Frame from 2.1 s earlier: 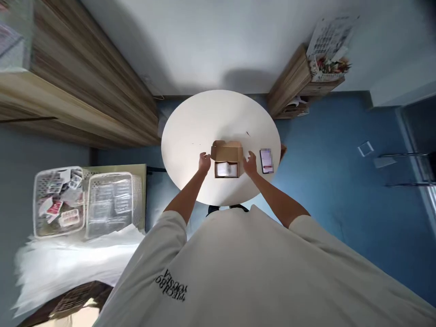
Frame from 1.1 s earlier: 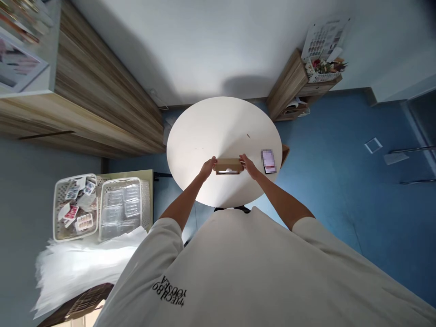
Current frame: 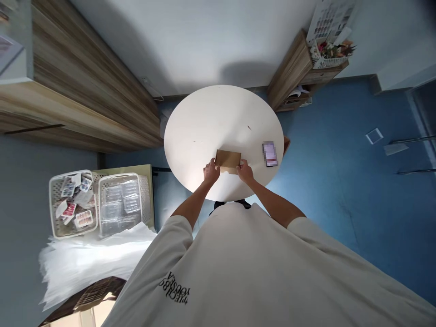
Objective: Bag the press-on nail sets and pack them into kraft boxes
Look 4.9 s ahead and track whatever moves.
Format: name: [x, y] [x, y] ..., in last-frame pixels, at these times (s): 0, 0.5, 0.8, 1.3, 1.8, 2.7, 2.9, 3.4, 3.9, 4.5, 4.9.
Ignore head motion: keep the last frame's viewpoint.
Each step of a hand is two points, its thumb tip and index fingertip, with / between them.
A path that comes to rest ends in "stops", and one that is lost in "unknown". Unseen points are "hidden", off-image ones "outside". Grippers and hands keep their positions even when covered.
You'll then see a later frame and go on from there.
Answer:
small kraft box: [228, 161] [226, 156] [225, 158] [225, 157] [225, 157] [225, 158] [224, 161] [243, 152] [285, 154] [312, 148] [311, 143]
left hand: [218, 168]/[216, 159] [215, 163]/[215, 151] [214, 162]/[214, 157] [216, 160]/[215, 159] [213, 160]/[214, 159] [209, 169]/[211, 153] [212, 168]/[213, 158] [232, 158]/[233, 151] [271, 157]/[275, 151] [301, 152]/[305, 147] [302, 147]/[306, 141]
right hand: [238, 167]/[240, 160] [236, 163]/[236, 151] [236, 161]/[234, 153] [235, 160]/[233, 155] [235, 160]/[233, 155] [232, 167]/[235, 153] [233, 163]/[235, 154] [254, 160]/[254, 156] [293, 165]/[296, 161] [322, 160]/[323, 155] [318, 159]/[319, 150]

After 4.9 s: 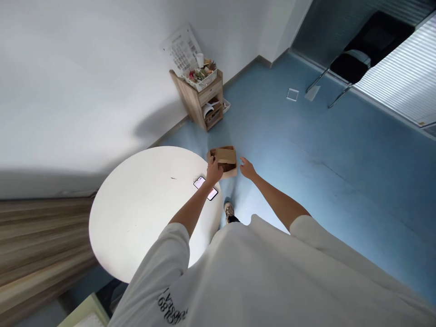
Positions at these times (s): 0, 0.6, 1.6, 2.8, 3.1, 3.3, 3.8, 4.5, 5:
small kraft box: [226, 157] [220, 168] hidden hidden hidden hidden hidden hidden hidden
clear hinged plastic case: hidden hidden hidden hidden hidden hidden outside outside [116, 268]
left hand: [220, 168]/[220, 160] [208, 177]/[209, 168] [153, 241]/[150, 228] outside outside outside outside outside [124, 277]/[111, 270]
right hand: [241, 166]/[238, 156] [233, 170]/[228, 165] [178, 221]/[173, 216] [114, 310]/[106, 314] outside outside outside outside [121, 264]/[120, 261]

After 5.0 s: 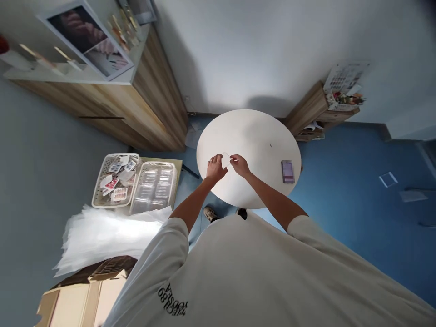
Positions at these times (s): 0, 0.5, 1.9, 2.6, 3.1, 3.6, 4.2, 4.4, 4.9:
clear hinged plastic case: [226, 160] [247, 169] stops
left hand: [224, 169]/[224, 158] [246, 175]/[247, 166] [247, 169]/[247, 167] [248, 171]/[246, 168] [248, 170]/[246, 168] [248, 172]/[245, 166] [245, 178]/[243, 169] [244, 178]/[243, 170] [243, 172]/[242, 166]
right hand: [231, 160]/[230, 158] [258, 169]/[256, 164] [256, 170]/[252, 168] [256, 170]/[252, 172] [256, 172]/[251, 170] [258, 172]/[251, 170] [256, 166]/[254, 161] [256, 167]/[254, 161] [261, 165]/[257, 161]

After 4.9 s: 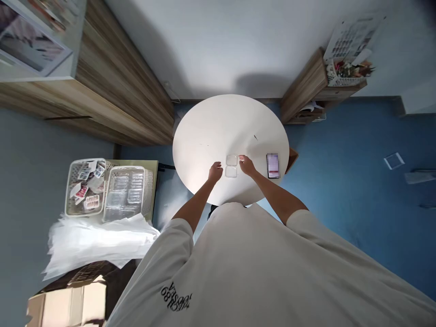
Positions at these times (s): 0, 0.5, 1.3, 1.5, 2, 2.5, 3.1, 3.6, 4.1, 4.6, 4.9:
press-on nail card: hidden hidden hidden hidden hidden hidden [82, 196] [88, 179] [171, 161] [227, 165] [234, 171]
left hand: [221, 170]/[221, 163] [198, 170]/[198, 163] [116, 190]/[117, 182] [105, 194]/[104, 184] [102, 191]/[99, 180] [101, 192]/[102, 184] [95, 193]/[91, 183] [91, 186]/[92, 176] [163, 166]/[164, 162] [220, 171]/[222, 167] [224, 178]/[224, 170]
right hand: [241, 162]/[238, 157] [217, 161]/[212, 159] [139, 184]/[136, 184] [133, 186]/[129, 187] [130, 183]/[125, 185] [133, 184]/[129, 184] [132, 184]/[128, 185] [133, 184]/[129, 184] [177, 166]/[176, 162] [233, 167]/[232, 163] [241, 172]/[238, 170]

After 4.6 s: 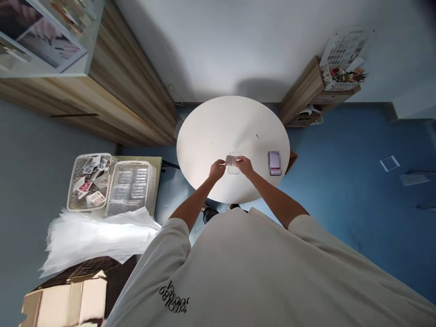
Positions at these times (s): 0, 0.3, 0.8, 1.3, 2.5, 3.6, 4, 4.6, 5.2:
press-on nail card: [231, 161] [237, 168] [234, 169] [234, 169] [233, 162] stops
left hand: [224, 167]/[225, 163] [227, 174]/[227, 167] [228, 175]/[228, 168] [228, 174]/[228, 167] [227, 165]/[228, 158] [222, 177]/[229, 169] [222, 174]/[227, 166] [209, 183]/[212, 173] [166, 210]/[167, 196]
right hand: [236, 163]/[235, 159] [243, 169]/[241, 167] [240, 170]/[237, 169] [241, 171]/[237, 169] [237, 157]/[236, 158] [239, 176]/[233, 171] [239, 173]/[234, 167] [229, 172]/[223, 169] [180, 197]/[174, 195]

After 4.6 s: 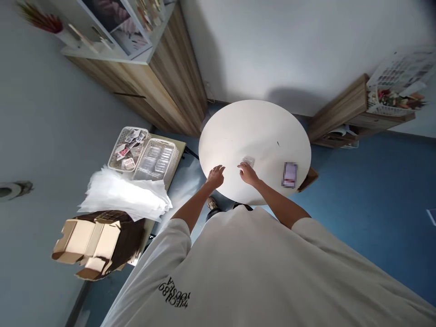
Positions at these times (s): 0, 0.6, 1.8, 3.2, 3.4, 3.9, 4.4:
white foam bag: hidden [136, 199] [135, 190] [240, 142] [240, 146] [234, 146] [233, 147]
left hand: [221, 175]/[226, 168] [179, 188]/[183, 176] [148, 196]/[143, 183] [235, 170]/[237, 161] [233, 172]/[237, 162] [221, 169]/[226, 159] [220, 170]/[226, 159]
right hand: [242, 171]/[237, 167] [193, 181]/[188, 178] [154, 172]/[156, 172] unknown

